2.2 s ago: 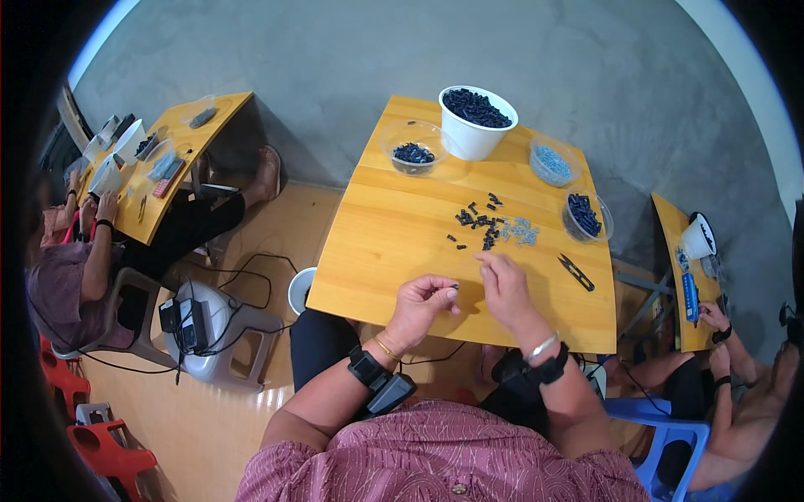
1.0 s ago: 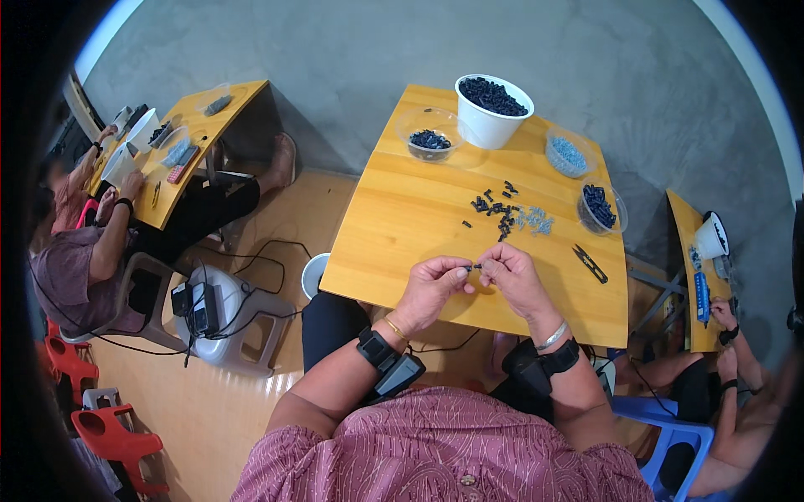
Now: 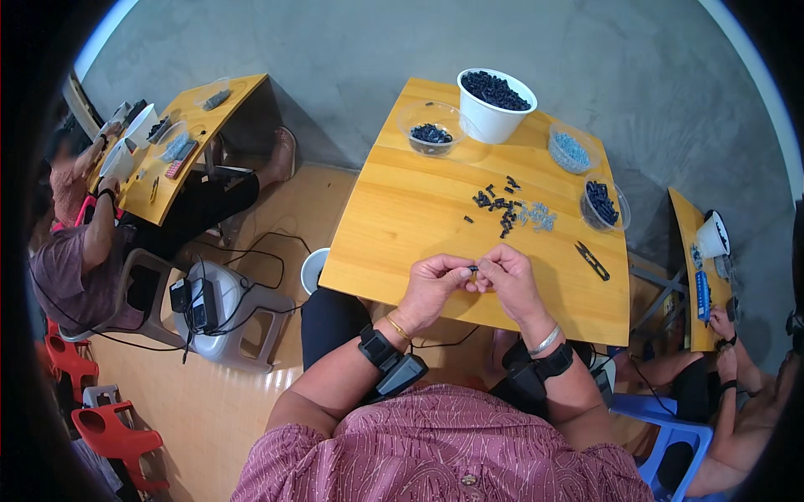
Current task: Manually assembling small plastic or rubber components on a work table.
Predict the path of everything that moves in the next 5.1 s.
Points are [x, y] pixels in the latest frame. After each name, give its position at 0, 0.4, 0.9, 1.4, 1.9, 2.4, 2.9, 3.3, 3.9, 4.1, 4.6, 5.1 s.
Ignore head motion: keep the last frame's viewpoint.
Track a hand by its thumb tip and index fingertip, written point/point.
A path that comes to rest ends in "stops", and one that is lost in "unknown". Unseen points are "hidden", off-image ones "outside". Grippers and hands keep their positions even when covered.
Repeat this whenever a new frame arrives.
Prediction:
small black plastic housing: [471, 267] [474, 267] [471, 268] [480, 278] [478, 272] [476, 264] [474, 257] [504, 277] [501, 288] [501, 284] hidden hidden
small black plastic plug: [476, 267] [481, 268] [478, 271] [484, 280] hidden hidden hidden [510, 279] [510, 289] [509, 283] hidden hidden
left hand: [463, 273]/[471, 268] [466, 273]/[472, 269] [466, 274]/[472, 268] [475, 286]/[475, 284] [469, 288]/[469, 289] [467, 285]/[467, 288] [475, 266]/[475, 273] [492, 282]/[496, 290] [491, 294]/[492, 298] [491, 290]/[491, 294] [465, 276]/[472, 280] [463, 275]/[467, 275]
right hand: [481, 263]/[482, 269] [484, 261]/[480, 264] [479, 279]/[479, 275] [489, 287]/[489, 287] [484, 244]/[478, 236] [481, 250]/[477, 246] [492, 272]/[495, 261] [516, 282]/[514, 278] [522, 284]/[519, 278] [520, 286]/[517, 278] [612, 222]/[613, 218] [516, 221]/[518, 220]

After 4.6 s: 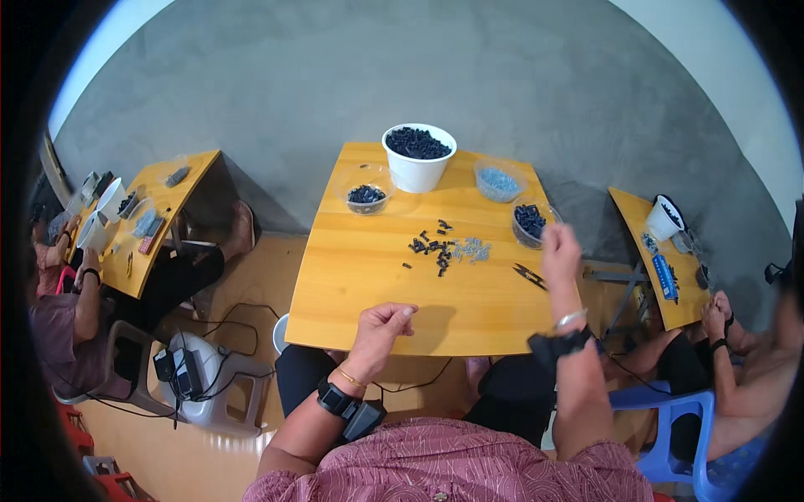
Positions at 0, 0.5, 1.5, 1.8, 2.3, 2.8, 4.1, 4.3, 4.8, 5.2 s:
small black plastic housing: hidden hidden [438, 246] [440, 258] [416, 310] [412, 310] [428, 322] stops
left hand: [411, 312]/[419, 315] [411, 312]/[416, 312] [408, 313]/[416, 310] [408, 310]/[415, 306] [410, 314]/[415, 313] [404, 312]/[411, 311] [420, 326]/[427, 318] stops
right hand: [544, 236]/[545, 233] [456, 256]/[457, 255] [442, 253]/[444, 245] [443, 266]/[445, 260] [440, 301]/[439, 300] [458, 262]/[457, 261] [439, 320]/[438, 319] stops

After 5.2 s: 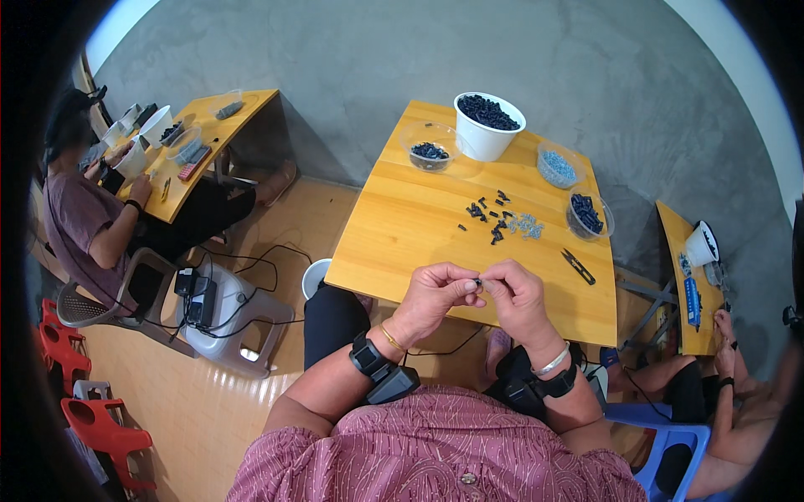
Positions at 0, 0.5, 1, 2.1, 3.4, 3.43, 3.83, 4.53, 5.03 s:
small black plastic housing: [477, 282] [471, 274] [470, 274] hidden [453, 270] stops
small black plastic plug: [462, 227] [462, 227] [462, 227] [462, 227] [481, 264] [482, 265] [475, 272] [472, 270] [464, 273]
left hand: [469, 285]/[475, 281] [462, 279]/[469, 275] [460, 278]/[469, 274] [457, 281]/[464, 278] [443, 272]/[451, 266] [445, 273]/[453, 266] [451, 277]/[458, 268] stops
right hand: [488, 281]/[487, 280] [490, 285]/[486, 266] [479, 294]/[476, 263] [466, 301]/[467, 272] [486, 263]/[483, 262] [488, 265]/[485, 264] [484, 273]/[481, 270] [481, 274]/[480, 268] [470, 276]/[469, 276]

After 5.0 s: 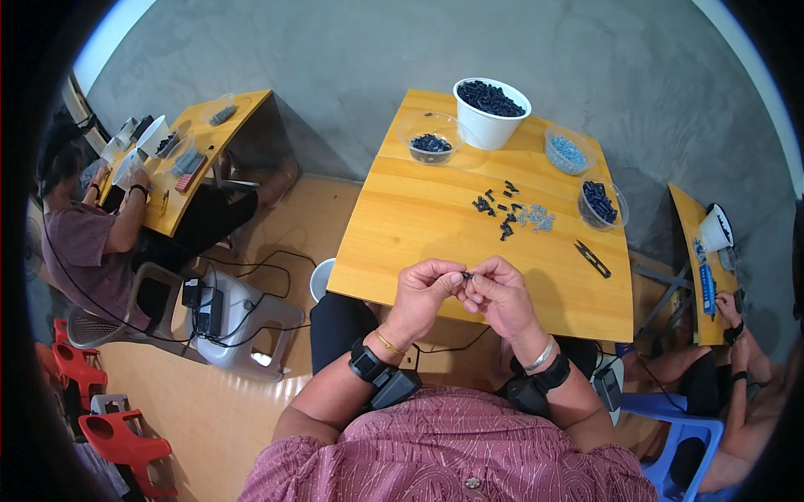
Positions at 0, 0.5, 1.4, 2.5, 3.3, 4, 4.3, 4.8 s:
small black plastic housing: [465, 275] [468, 275] [481, 282] hidden [484, 265] [488, 271] [517, 259] hidden
small black plastic plug: [471, 276] [472, 277] hidden hidden hidden [496, 272] [523, 261] hidden
left hand: [456, 281]/[462, 274] [460, 281]/[463, 272] [477, 289]/[475, 285] [468, 290]/[466, 293] [479, 271]/[482, 275] [479, 277]/[483, 279] [469, 285]/[472, 286] [457, 272]/[461, 269]
right hand: [478, 277]/[476, 277] [475, 285]/[474, 280] [492, 277]/[490, 273] [475, 253]/[472, 249] [492, 280]/[494, 270] [507, 277]/[508, 260] [520, 268]/[520, 263] [543, 218]/[543, 212]

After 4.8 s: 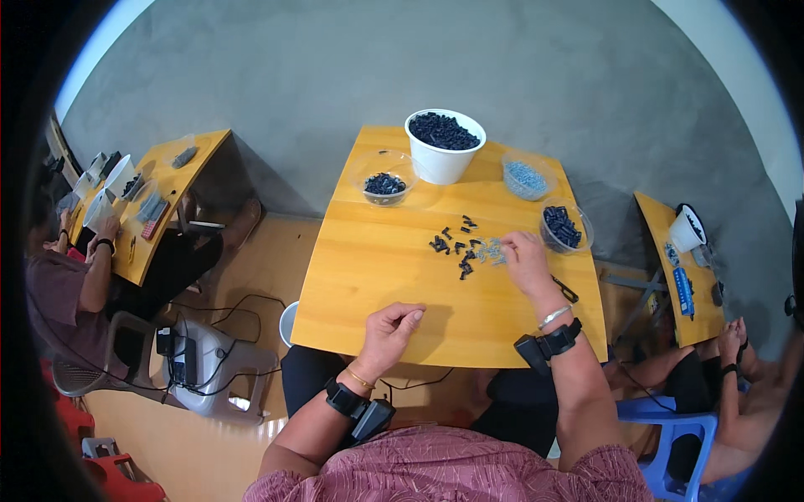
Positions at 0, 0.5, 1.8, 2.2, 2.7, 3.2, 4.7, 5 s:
small black plastic housing: hidden hidden [423, 319] [421, 316] [445, 335] stops
tiny light blue insert: hidden hidden hidden [486, 287] [481, 325] [463, 328] [445, 332] [445, 338]
left hand: [417, 318]/[421, 314] [419, 322]/[424, 318] [418, 325]/[420, 319] [413, 322]/[416, 314] [431, 335]/[445, 333] [434, 338]/[443, 335] [439, 344]/[441, 337] [439, 346]/[440, 342]
right hand: [503, 251]/[503, 246] [466, 250]/[465, 247] [493, 269]/[496, 268] [488, 294]/[486, 292] [483, 333]/[481, 326] [463, 335]/[464, 329] [451, 333]/[452, 331] [454, 340]/[453, 337]

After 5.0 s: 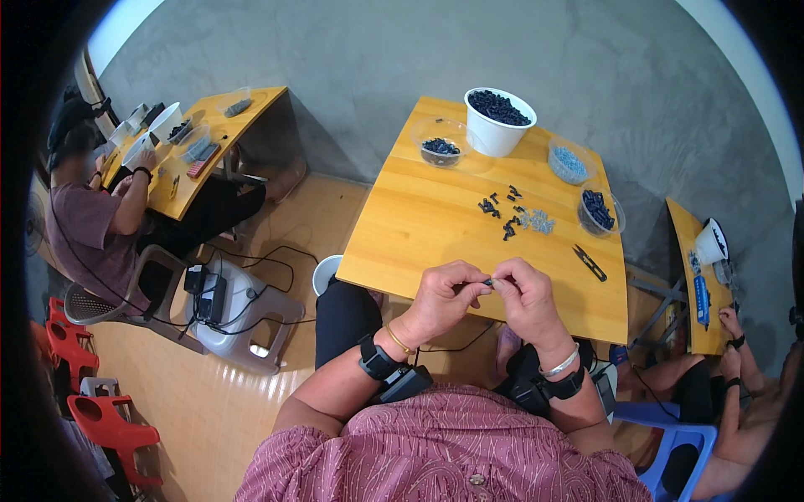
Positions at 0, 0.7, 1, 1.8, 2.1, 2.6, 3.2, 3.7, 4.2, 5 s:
small black plastic housing: [487, 282] [477, 278] [473, 276] [472, 272] [477, 272] [477, 273] [477, 276] [476, 277] [479, 275] [474, 271]
tiny light blue insert: [491, 281] hidden hidden [475, 269] [481, 270] hidden hidden hidden hidden hidden
small black plastic plug: hidden hidden hidden [511, 248] [499, 270] [491, 274] [486, 276] [486, 278] [486, 274] [479, 272]
left hand: [483, 290]/[485, 286] [481, 295]/[481, 294] [470, 285]/[471, 283] [464, 278]/[471, 274] stops
right hand: [499, 284]/[499, 281] [488, 297]/[488, 274] [513, 258]/[513, 251] [516, 257]/[513, 251] [506, 272]/[502, 269] [498, 274]/[492, 272] [490, 277]/[488, 275] [491, 278]/[489, 277] [492, 272]/[487, 271] [485, 270]/[480, 267]

